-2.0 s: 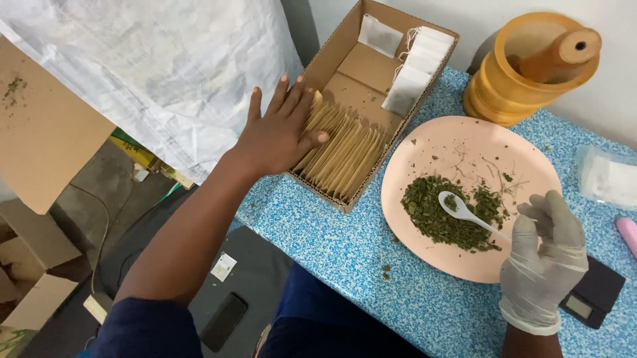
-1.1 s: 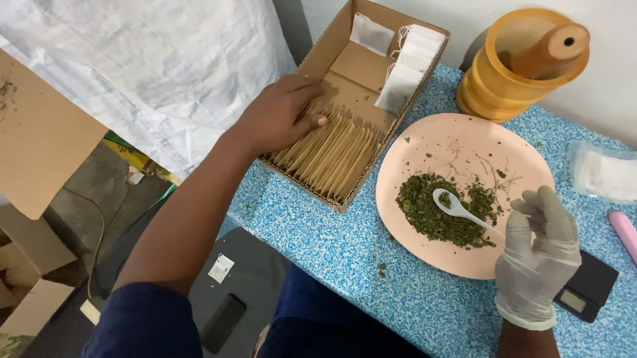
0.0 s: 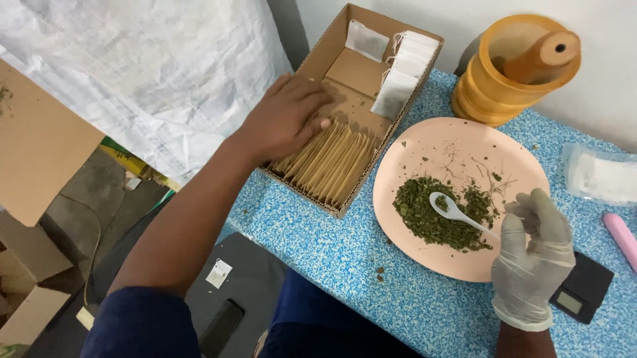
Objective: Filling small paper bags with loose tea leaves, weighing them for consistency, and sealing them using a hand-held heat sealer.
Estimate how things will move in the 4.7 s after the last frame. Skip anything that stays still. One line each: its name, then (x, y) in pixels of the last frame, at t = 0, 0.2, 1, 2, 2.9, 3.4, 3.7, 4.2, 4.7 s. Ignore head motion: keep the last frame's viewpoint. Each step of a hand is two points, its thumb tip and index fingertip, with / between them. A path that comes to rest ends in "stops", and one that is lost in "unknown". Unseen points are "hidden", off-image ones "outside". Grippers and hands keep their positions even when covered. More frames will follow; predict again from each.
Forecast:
open cardboard box: (352, 107) (352, 107) (352, 107) (352, 107) (352, 107) (349, 105) (352, 105) (336, 92) (344, 97)
stack of brown paper sachets: (324, 157) (328, 159) (328, 161) (322, 161) (323, 154) (323, 154) (322, 146) (290, 138) (321, 150)
left hand: (329, 120)/(337, 97) (333, 137)/(341, 106) (348, 147)/(354, 104) (355, 149)/(353, 125) (371, 54)/(377, 36) (310, 83)/(314, 60) (264, 135)/(264, 111) (267, 169)/(238, 115) (281, 174)/(254, 118)
right hand: (514, 217)/(537, 191) (511, 217)/(538, 192) (512, 218)/(535, 192) (506, 215)/(526, 192) (500, 217)/(527, 195) (492, 217)/(512, 196) (469, 219)/(487, 198) (267, 171)/(265, 123) (294, 89)/(304, 71)

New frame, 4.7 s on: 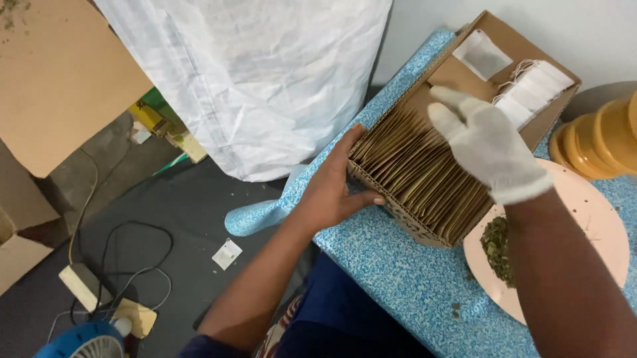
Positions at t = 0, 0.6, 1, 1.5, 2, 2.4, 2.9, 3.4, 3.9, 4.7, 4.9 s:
left hand: (386, 198)/(361, 126) (389, 200)/(363, 130) (384, 200)/(364, 134) (387, 201)/(378, 149) (388, 203)/(379, 151) stops
right hand: (432, 110)/(432, 87) (404, 113)/(407, 101) (387, 179)/(383, 127) (388, 189)/(383, 136) (392, 204)/(387, 146) (427, 208)/(412, 162) (434, 205)/(415, 162) (493, 184)/(473, 180) (445, 158)/(465, 143) (454, 162)/(467, 135) (475, 175)/(472, 132)

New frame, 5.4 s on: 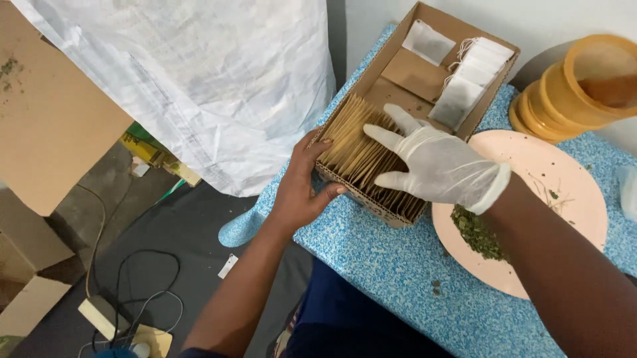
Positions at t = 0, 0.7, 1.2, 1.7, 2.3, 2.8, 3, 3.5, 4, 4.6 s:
right hand: (378, 180)/(367, 124) (365, 131)/(377, 105) (360, 133)/(371, 91) (353, 138)/(367, 90) (383, 150)/(404, 107) (371, 156)/(403, 119) (370, 158)/(397, 118) (388, 165)/(390, 101) (390, 189)/(378, 120) (353, 110)/(371, 97)

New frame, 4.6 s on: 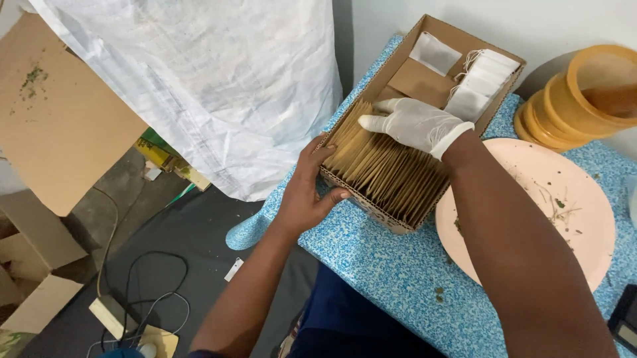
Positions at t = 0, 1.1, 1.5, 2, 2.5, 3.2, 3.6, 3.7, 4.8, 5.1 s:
open cardboard box: (420, 121) (420, 122) (420, 122) (419, 122) (420, 122) (422, 123) (421, 122) (421, 124) (428, 125) (430, 129)
stack of brown paper sachets: (385, 165) (385, 166) (385, 165) (385, 165) (384, 167) (380, 166) (379, 164) (379, 166) (414, 175) (414, 175)
right hand: (359, 119)/(377, 107) (352, 121)/(366, 107) (350, 122)/(362, 109) (350, 124)/(360, 110) (379, 129)/(378, 90) (381, 198)/(383, 142) (385, 199)/(387, 145) (386, 198)/(389, 144) (499, 207)/(514, 183) (511, 222)/(519, 205)

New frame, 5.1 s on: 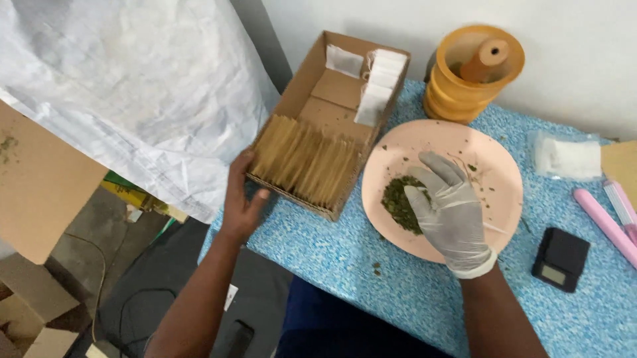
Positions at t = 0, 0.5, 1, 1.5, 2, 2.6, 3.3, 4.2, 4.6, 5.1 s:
white drawstring tea bag: (343, 61) (343, 61) (343, 61) (346, 75) (359, 63) (410, 185) (416, 170) (411, 177) (421, 180) (434, 182)
left hand: (267, 190)/(253, 154) (253, 111)/(240, 91) (337, 65)/(345, 46) (336, 72)/(344, 70) (355, 52)/(362, 46) (428, 185)/(434, 167) (415, 164)/(415, 150) (426, 169)/(421, 154) (431, 174)/(428, 156) (425, 175)/(426, 170)
right hand: (407, 188)/(411, 171) (415, 184)/(418, 169) (429, 181)/(432, 165) (434, 176)/(437, 162) (438, 178)/(442, 162) (419, 184)/(425, 165) (425, 178)/(425, 169) (420, 180)/(424, 166) (429, 178)/(431, 173) (475, 199)/(482, 182)

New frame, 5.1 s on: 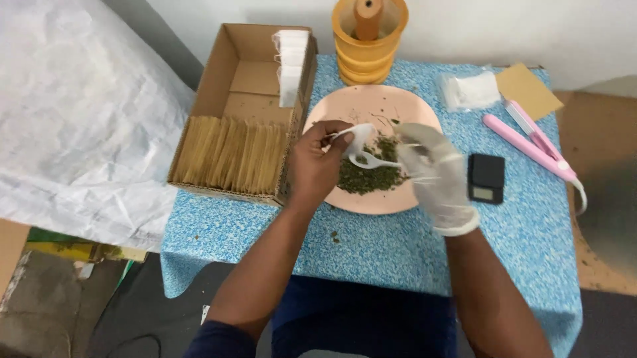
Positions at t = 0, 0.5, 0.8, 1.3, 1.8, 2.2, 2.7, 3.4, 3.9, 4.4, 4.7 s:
white drawstring tea bag: (357, 139) (372, 127) stops
left hand: (346, 134)/(346, 129) (357, 116)/(363, 112) (363, 125)/(369, 117) stops
right hand: (393, 143)/(396, 126) (512, 196)/(517, 180) (484, 193)/(497, 173) (514, 202)/(502, 190) (518, 200)/(504, 185) (504, 177)/(501, 161) (511, 177)/(507, 153) (506, 180)/(504, 157) (500, 174)/(501, 155) stops

